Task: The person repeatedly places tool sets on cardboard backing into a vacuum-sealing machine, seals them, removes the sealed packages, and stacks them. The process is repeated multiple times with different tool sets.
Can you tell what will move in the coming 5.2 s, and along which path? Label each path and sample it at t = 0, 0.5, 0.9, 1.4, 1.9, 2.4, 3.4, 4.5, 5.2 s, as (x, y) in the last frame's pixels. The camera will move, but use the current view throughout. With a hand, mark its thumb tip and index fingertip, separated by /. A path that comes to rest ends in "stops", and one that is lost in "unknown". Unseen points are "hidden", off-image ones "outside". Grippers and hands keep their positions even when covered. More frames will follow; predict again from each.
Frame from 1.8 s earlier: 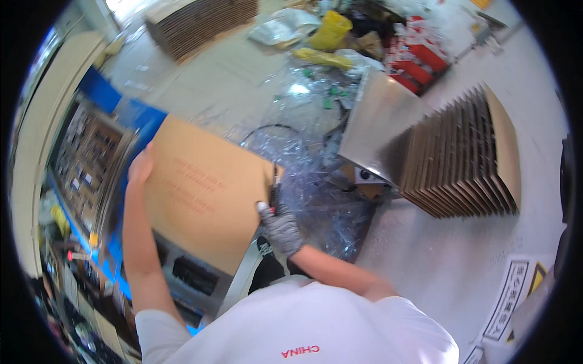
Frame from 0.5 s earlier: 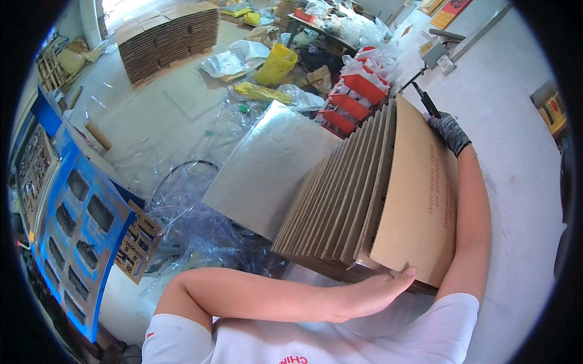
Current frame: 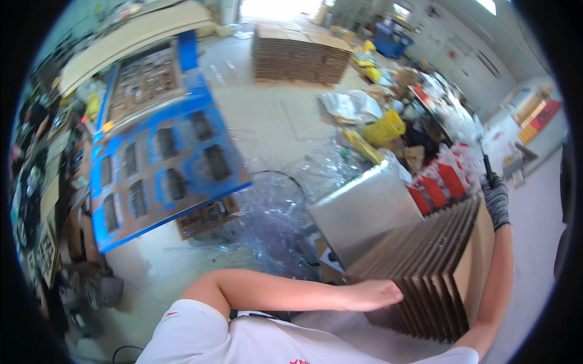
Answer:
black utility knife: (487, 168) (132, 209) (121, 165) (139, 164) hidden hidden hidden (196, 288) (216, 109)
film-sealed double tool board: (143, 84) (143, 84) (143, 84) (143, 84) (143, 84) (143, 84) hidden (161, 178) (134, 154)
metal clamp frame with red-knobbed lever: (146, 111) (146, 111) (146, 111) (146, 111) (133, 100) (124, 102) (124, 97) stops
left hand: (399, 298)/(394, 300) (121, 268)/(129, 268) (84, 249)/(89, 248) (87, 159)/(94, 159) (88, 101)/(95, 102) (120, 94)/(125, 93) (118, 98)/(120, 98) (105, 167)/(106, 181) (113, 142)/(115, 149)
right hand: (482, 178)/(484, 179) (133, 228)/(139, 225) (119, 175)/(122, 182) (132, 172)/(136, 171) (151, 122)/(153, 124) (150, 121)/(151, 124) (139, 130)/(137, 135) (191, 274)/(208, 281) (206, 116)/(218, 119)

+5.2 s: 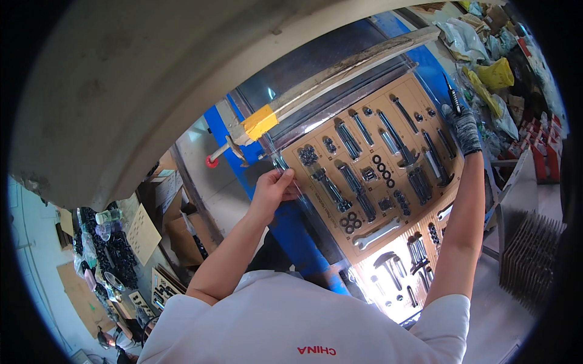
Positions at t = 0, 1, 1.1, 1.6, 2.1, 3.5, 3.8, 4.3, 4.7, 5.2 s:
black utility knife: (453, 97) hidden hidden hidden (448, 71) hidden hidden hidden hidden hidden
metal clamp frame with red-knobbed lever: (319, 91) hidden hidden hidden hidden (182, 161) (162, 149) hidden hidden hidden
cardboard board with bolts and wrench: (167, 296) (167, 296) (167, 296) (167, 296) (167, 296) (167, 296) (167, 296) (168, 298) (168, 299) (153, 296)
left hand: (291, 169)/(297, 178) (196, 110)/(204, 120) (196, 111)/(204, 119) (197, 115)/(202, 123) (202, 123)/(204, 131) (191, 195)/(196, 193) (182, 287)/(184, 288) (212, 305)/(214, 301) (205, 306)/(206, 301) (189, 311)/(190, 307)
right hand: (442, 107)/(450, 110) (322, 133)/(325, 118) (322, 145)/(322, 127) (321, 143)/(319, 132) (444, 67)/(449, 68) (281, 197)/(280, 182) (170, 222)/(169, 220) (155, 272)/(156, 269) (160, 275)/(163, 273) (149, 263)/(151, 261)

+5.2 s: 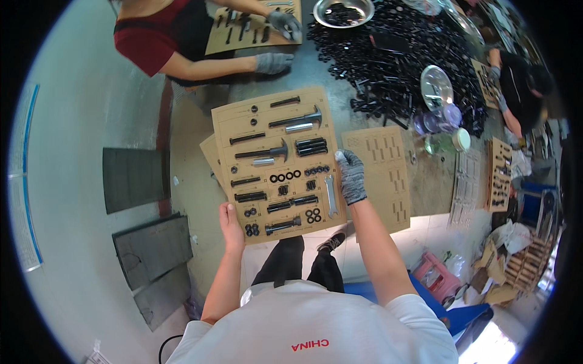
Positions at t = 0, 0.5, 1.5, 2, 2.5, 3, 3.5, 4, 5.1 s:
cardboard board with bolts and wrench: (278, 165) (414, 242) (425, 360) (419, 358) outside outside (357, 354) outside outside
cardboard board with bolts and hooks: hidden hidden hidden hidden (412, 326) (412, 326) (412, 326) (412, 326) (403, 347)
left hand: (229, 205)/(236, 206) (330, 216)/(332, 217) (440, 336)/(437, 335) (433, 349)/(431, 348) (426, 358)/(424, 356) outside (401, 354)/(401, 350) (396, 353)/(392, 352) (432, 340)/(434, 341)
right hand: (337, 154)/(335, 153) (425, 251)/(420, 248) outside outside outside outside outside outside outside

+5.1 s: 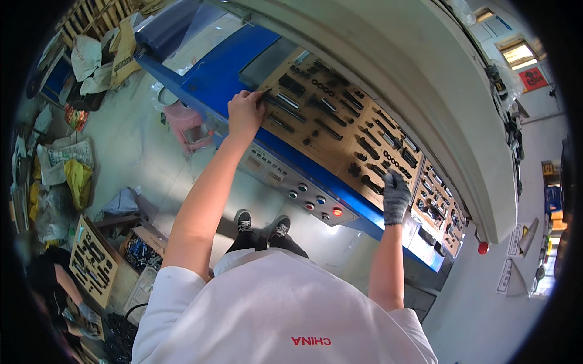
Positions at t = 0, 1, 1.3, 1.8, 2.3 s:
cardboard board with bolts and wrench: (383, 157) (385, 158) (371, 161) (361, 134) hidden
cardboard board with bolts and hooks: (310, 105) (310, 103) (297, 111) (323, 90) (323, 90)
left hand: (262, 102)/(261, 93) (262, 97)/(256, 84) (266, 96)/(260, 83) (170, 135)/(168, 131) (89, 134)/(92, 133)
right hand: (387, 174)/(389, 171) (400, 200)/(405, 197) (401, 197)/(401, 194) (227, 137)/(221, 128) (125, 70)/(126, 66)

